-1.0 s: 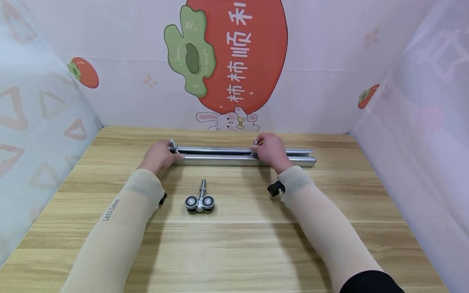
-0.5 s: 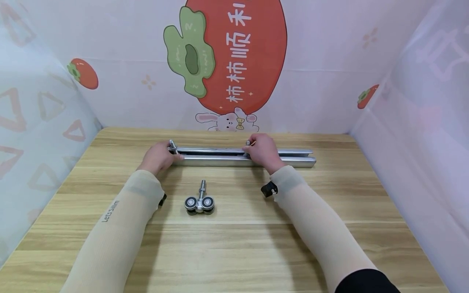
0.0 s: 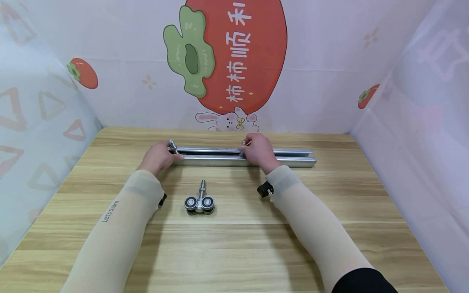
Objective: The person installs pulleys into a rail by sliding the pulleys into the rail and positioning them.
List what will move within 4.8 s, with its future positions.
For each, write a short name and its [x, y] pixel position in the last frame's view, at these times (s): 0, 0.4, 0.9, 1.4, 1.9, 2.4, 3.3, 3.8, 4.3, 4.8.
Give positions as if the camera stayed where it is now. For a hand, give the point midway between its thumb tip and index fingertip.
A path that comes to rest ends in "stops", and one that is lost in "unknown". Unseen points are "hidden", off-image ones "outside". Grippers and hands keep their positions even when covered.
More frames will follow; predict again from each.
metal four-wheel pulley with bolt: [200, 202] [200, 202] [200, 202] [200, 202] [200, 202] [200, 202] [200, 202] [200, 204] [203, 200] [208, 191]
right hand: [237, 147] [236, 147] [236, 147] [235, 139] [223, 142] [210, 170] [196, 182] [192, 187] [197, 180] [201, 172]

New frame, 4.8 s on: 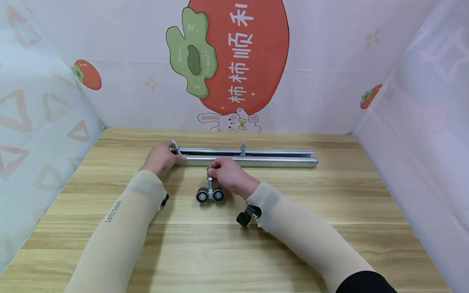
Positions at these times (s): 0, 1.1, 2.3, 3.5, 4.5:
metal four-wheel pulley with bolt: [210, 191] [213, 189] [235, 186] [279, 180] [312, 176]
right hand: [203, 172] [210, 183] [236, 181] [282, 174] [317, 171]

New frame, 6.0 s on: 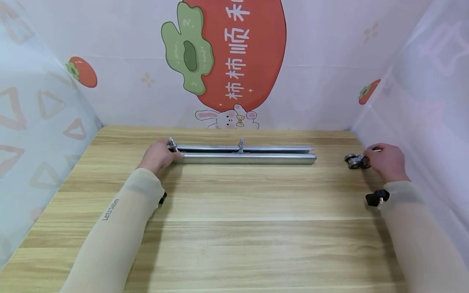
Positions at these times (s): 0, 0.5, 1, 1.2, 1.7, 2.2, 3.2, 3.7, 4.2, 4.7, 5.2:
metal four-wheel pulley with bolt: [359, 160] [352, 157] [339, 156] [334, 156] [322, 154] [323, 154] [313, 152] [302, 150] stops
right hand: [365, 152] [358, 149] [345, 149] [341, 148] [326, 147] [326, 147] [313, 147] [302, 147] stops

